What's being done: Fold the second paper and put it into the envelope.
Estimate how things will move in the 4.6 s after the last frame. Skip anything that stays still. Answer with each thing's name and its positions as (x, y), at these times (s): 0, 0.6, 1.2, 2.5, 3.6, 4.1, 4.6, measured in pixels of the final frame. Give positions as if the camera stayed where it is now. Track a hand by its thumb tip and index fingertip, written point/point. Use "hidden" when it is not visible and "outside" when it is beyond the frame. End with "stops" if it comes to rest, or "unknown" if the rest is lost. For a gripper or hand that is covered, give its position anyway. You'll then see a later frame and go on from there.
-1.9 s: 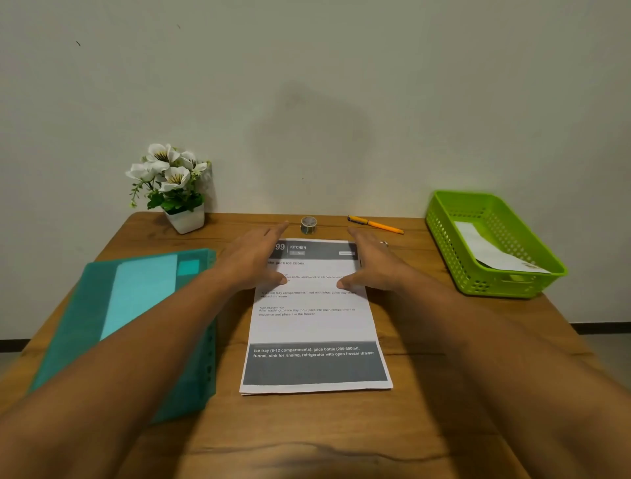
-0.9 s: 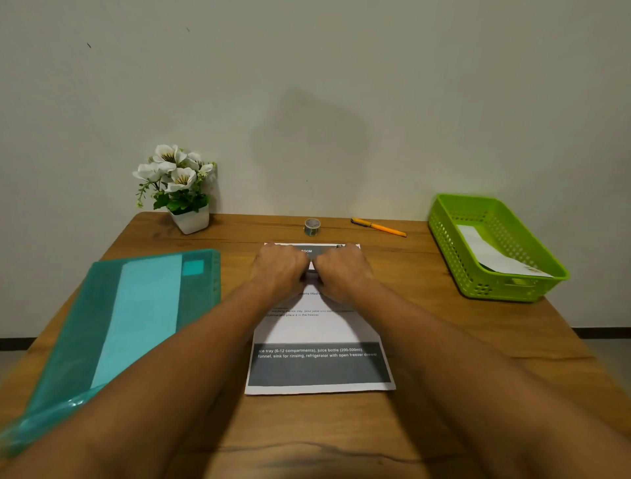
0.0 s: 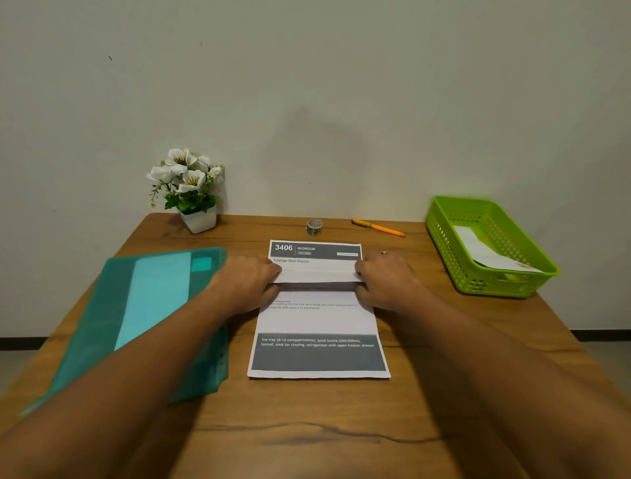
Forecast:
printed paper sheet with kitchen heading: (317, 316) (321, 320) (321, 320) (320, 313) (326, 309) (318, 311) (340, 310)
left hand: (287, 285)/(277, 272) (300, 289)/(283, 271) (307, 298)/(303, 266) (291, 289)/(294, 257) (315, 295)/(317, 277) (313, 297)/(312, 269) (331, 296)/(316, 265)
right hand: (354, 282)/(363, 274) (326, 292)/(336, 278) (323, 295)/(323, 264) (359, 293)/(360, 271) (339, 297)/(342, 281) (319, 296)/(318, 271) (360, 294)/(368, 271)

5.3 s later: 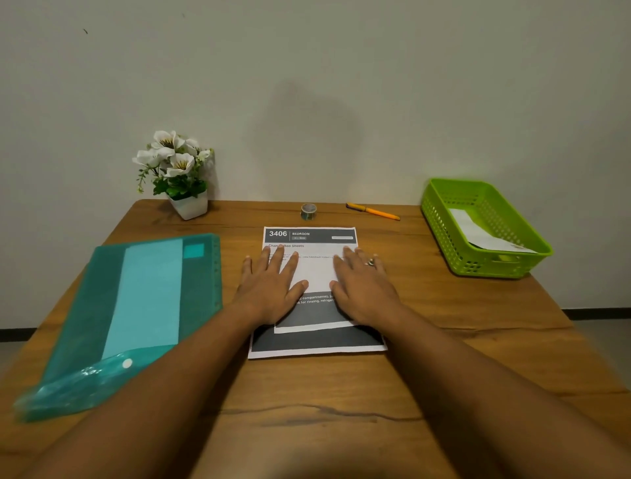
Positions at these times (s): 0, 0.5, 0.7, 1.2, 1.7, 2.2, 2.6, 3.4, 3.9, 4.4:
printed paper sheet with kitchen heading: (320, 293) (328, 294) (330, 293) (327, 294) (332, 288) (332, 293) (335, 276) (330, 274) stops
left hand: (305, 278)/(295, 248) (306, 280)/(289, 249) (310, 289)/(299, 253) (319, 289)/(311, 252) (318, 287)/(315, 250) (303, 274)/(300, 251) (302, 271)/(303, 265) (314, 280)/(316, 257) (310, 279)/(293, 251) (299, 276)/(293, 249)
right hand: (331, 278)/(336, 253) (354, 280)/(360, 256) (347, 284)/(358, 258) (323, 289)/(322, 240) (354, 291)/(350, 244) (376, 283)/(379, 264) (381, 269)/(380, 268) (323, 282)/(320, 259) (356, 279)/(366, 256) (355, 278)/(364, 256)

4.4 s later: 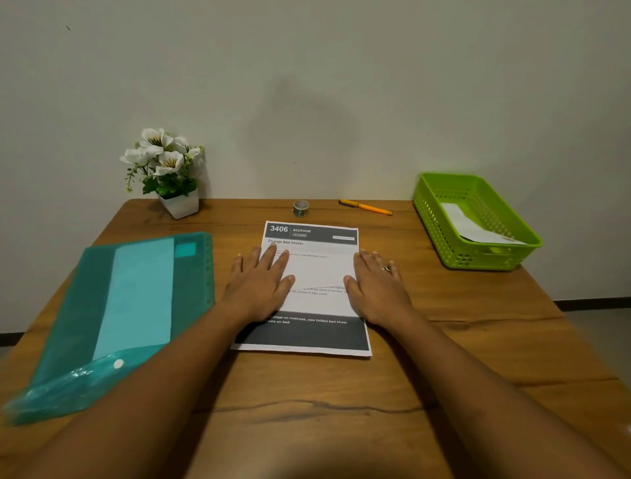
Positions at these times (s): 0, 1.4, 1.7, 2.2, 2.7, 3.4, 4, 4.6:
printed paper sheet with kitchen heading: (323, 274) (327, 272) (322, 258) (310, 250) (303, 235) (310, 252) (303, 243) (329, 275)
left hand: (292, 273)/(286, 246) (293, 267)/(290, 253) (303, 235)/(301, 234) (305, 189)/(308, 190) (301, 169)/(300, 172) (313, 190)/(314, 196) (266, 188)/(267, 193) (301, 278)/(302, 258)
right hand: (348, 274)/(357, 252) (343, 278)/(356, 253) (329, 247)/(330, 235) (311, 204)/(308, 220) (316, 204)/(315, 224) (313, 203)/(310, 220) (353, 250)/(348, 265) (378, 259)/(374, 247)

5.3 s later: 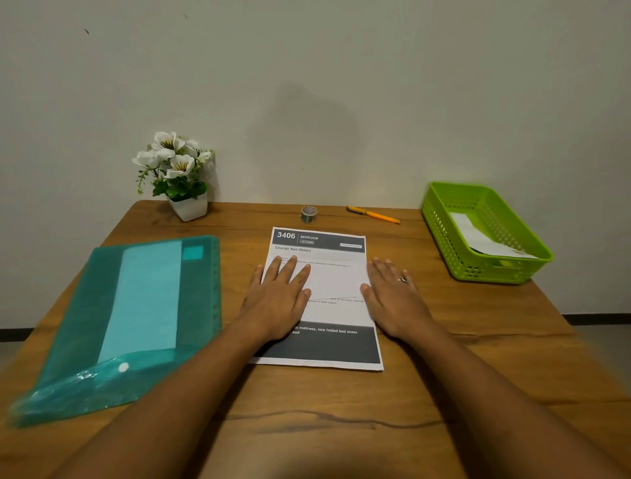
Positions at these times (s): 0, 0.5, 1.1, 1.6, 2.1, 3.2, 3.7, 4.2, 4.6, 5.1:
white envelope: hidden hidden hidden hidden (124, 310) (138, 318) (143, 336) (71, 356) (57, 282) (230, 200)
teal plastic document folder: (137, 315) (137, 315) (129, 321) (127, 324) (125, 329) (125, 332) (134, 326) (139, 371) (127, 346) (132, 316)
left hand: (307, 286)/(306, 261) (248, 272)/(247, 251) (97, 363)/(95, 371) (103, 398)/(117, 350) (97, 358)/(101, 359) (115, 374)/(112, 345) (99, 374)/(115, 339) (119, 375)/(108, 336) (111, 353)/(110, 321) (195, 221)/(202, 236)
right hand: (364, 282)/(370, 260) (293, 275)/(296, 254) (141, 342)/(134, 352) (135, 392)/(133, 358) (142, 366)/(120, 358) (126, 358)/(123, 365) (169, 381)/(153, 376) (79, 349)/(81, 342) (83, 261)/(88, 267) (265, 202)/(258, 189)

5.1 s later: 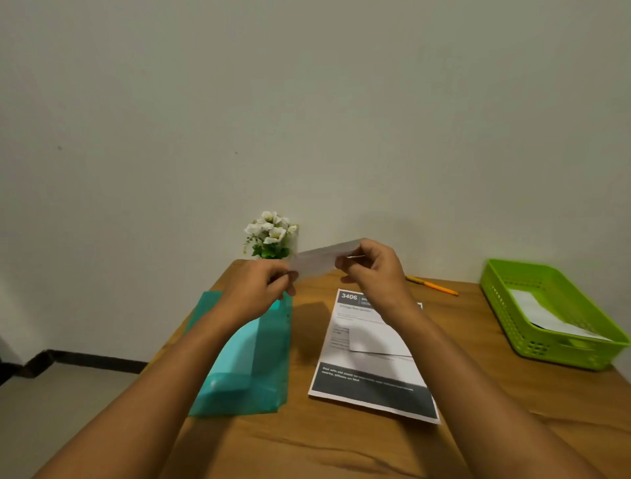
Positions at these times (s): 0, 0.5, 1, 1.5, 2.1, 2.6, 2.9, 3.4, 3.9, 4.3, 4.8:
printed paper sheet with kitchen heading: (385, 339) (385, 339) (385, 339) (391, 337) (398, 339) (409, 341) (413, 346) (430, 334) (413, 338) (410, 337) (402, 338)
white envelope: (317, 261) (345, 281) (345, 293) (347, 294) (340, 293) (339, 293) (341, 294) (335, 294) (335, 293) (337, 294) (330, 293)
left hand: (294, 273)/(296, 285) (329, 286)/(331, 273) (352, 324)/(357, 297) (363, 321)/(364, 328) (362, 321)/(360, 326) (364, 319)/(362, 315) (364, 320)/(360, 322) (362, 313)/(358, 315) (361, 317)/(359, 322) (362, 318)/(357, 330) (361, 318)/(361, 323)
right hand: (344, 263)/(340, 254) (394, 279)/(388, 286) (384, 312)/(391, 307) (394, 330)/(396, 311) (399, 351)/(405, 322) (419, 354)/(422, 325) (421, 347)/(423, 328) (436, 331)/(435, 317) (417, 336)/(418, 322) (415, 334)/(417, 320) (403, 336)/(404, 323)

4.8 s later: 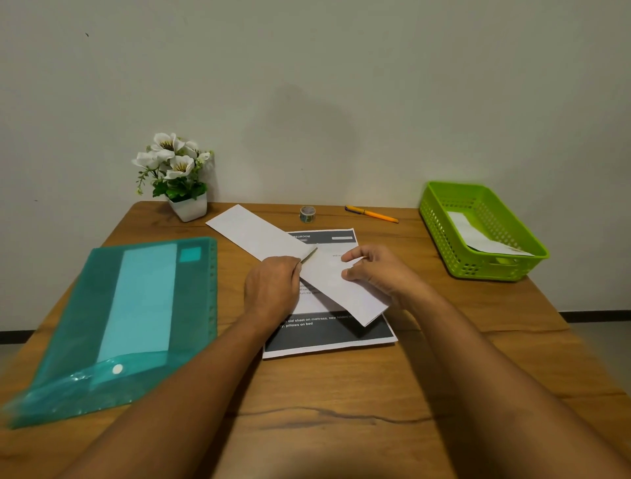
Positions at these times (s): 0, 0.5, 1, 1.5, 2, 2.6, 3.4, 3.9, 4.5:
printed paper sheet with kitchen heading: (342, 282) (344, 283) (345, 283) (354, 280) (336, 294) (349, 292) (330, 297) (329, 284) (332, 284)
right hand: (343, 276)/(343, 261) (344, 276)/(342, 261) (346, 278)/(344, 264) (358, 273)/(355, 256) (337, 288)/(331, 273) (355, 277)/(348, 260) (338, 284)/(336, 264) (331, 271)/(331, 259) (352, 291)/(346, 272)

